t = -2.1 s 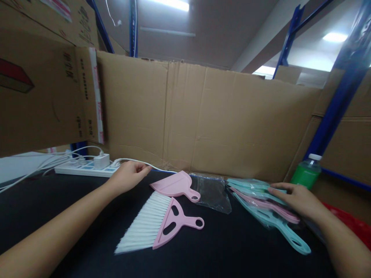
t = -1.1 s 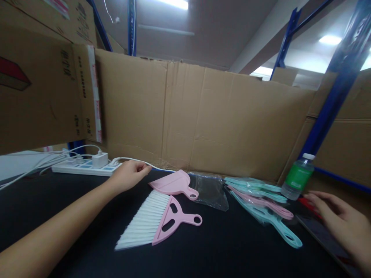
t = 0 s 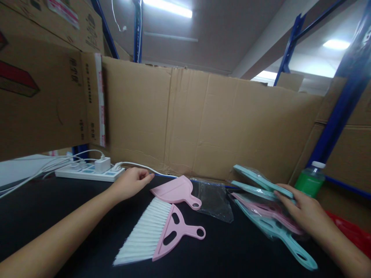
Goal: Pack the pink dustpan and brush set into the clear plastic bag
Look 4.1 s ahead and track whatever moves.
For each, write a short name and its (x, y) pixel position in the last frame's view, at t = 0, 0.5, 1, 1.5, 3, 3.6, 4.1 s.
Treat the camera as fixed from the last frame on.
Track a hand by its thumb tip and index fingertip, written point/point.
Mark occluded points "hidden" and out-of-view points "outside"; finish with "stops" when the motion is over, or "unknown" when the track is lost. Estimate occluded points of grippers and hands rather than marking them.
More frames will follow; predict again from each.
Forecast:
pink brush with white bristles: (163, 230) (163, 230) (163, 230) (163, 230) (174, 192) stops
bagged teal dustpan and brush set: (260, 180) (261, 184) (256, 192) stops
left hand: (154, 175)/(142, 183) (155, 175)/(143, 184) (155, 176)/(144, 185) (156, 176)/(144, 185) (143, 168)/(141, 174) (156, 178)/(154, 183) (158, 188)/(157, 191)
right hand: (277, 193)/(272, 188) (279, 197)/(272, 191) (271, 201)/(268, 191) (272, 198)/(272, 194) (197, 199)/(193, 193) (191, 195)/(190, 195) (189, 202)/(189, 202)

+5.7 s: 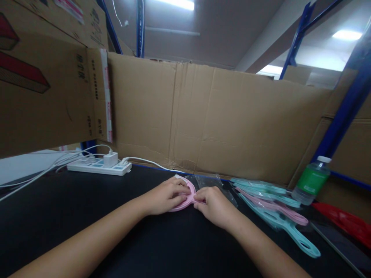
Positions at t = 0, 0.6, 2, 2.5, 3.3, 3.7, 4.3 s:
pink brush with white bristles: (184, 195) (185, 195) (161, 198) (156, 197) (168, 197) (174, 199) (183, 188)
pink dustpan: (183, 198) (185, 199) (162, 203) (156, 202) (167, 202) (175, 203) (183, 192)
clear plastic bag: (213, 185) (213, 185) (202, 194) (200, 195) (195, 200) (197, 202) (195, 189)
left hand: (186, 197)/(193, 196) (189, 202)/(192, 205) (169, 194)/(172, 192) (163, 193)/(168, 190) (176, 192)/(177, 190) (179, 184)/(185, 186) (177, 179)/(176, 175)
right hand: (196, 205)/(197, 210) (196, 206)/(198, 211) (218, 188)/(217, 186) (215, 192)/(213, 186) (203, 181)/(206, 175) (204, 186)/(206, 179) (212, 180)/(219, 169)

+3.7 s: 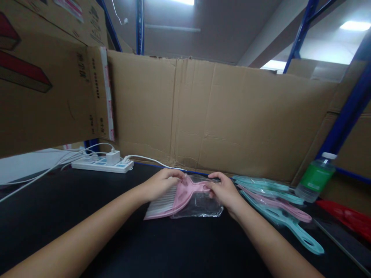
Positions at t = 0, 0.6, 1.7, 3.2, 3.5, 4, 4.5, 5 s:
pink brush with white bristles: (176, 196) (185, 185) (187, 171) (185, 171) (186, 169) (194, 162) (194, 161) (190, 165)
pink dustpan: (176, 199) (184, 189) (187, 174) (183, 174) (184, 172) (193, 161) (192, 160) (189, 165)
clear plastic bag: (197, 198) (195, 185) (202, 184) (200, 187) (201, 185) (202, 168) (202, 167) (197, 170)
left hand: (180, 181)/(186, 183) (178, 176)/(177, 173) (177, 173)/(183, 173) (175, 171)/(181, 163) (174, 166)/(182, 159) (185, 170)/(176, 151) (182, 165)/(174, 151) (177, 164)/(176, 161)
right hand: (205, 184)/(207, 177) (213, 177)/(220, 166) (219, 172)/(226, 163) (214, 173)/(220, 165) (218, 172)/(222, 166) (218, 177)/(216, 173) stops

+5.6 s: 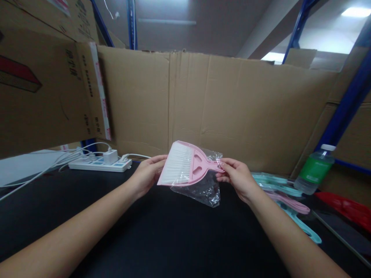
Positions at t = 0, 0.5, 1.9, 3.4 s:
pink brush with white bristles: (190, 164) (189, 171) (197, 169) (196, 174)
pink dustpan: (188, 168) (187, 173) (196, 171) (195, 176)
clear plastic bag: (198, 177) (197, 179) (195, 169) (184, 178)
left hand: (171, 162)/(172, 157) (172, 165)/(176, 160) (171, 185)/(176, 177) (167, 169)/(163, 169)

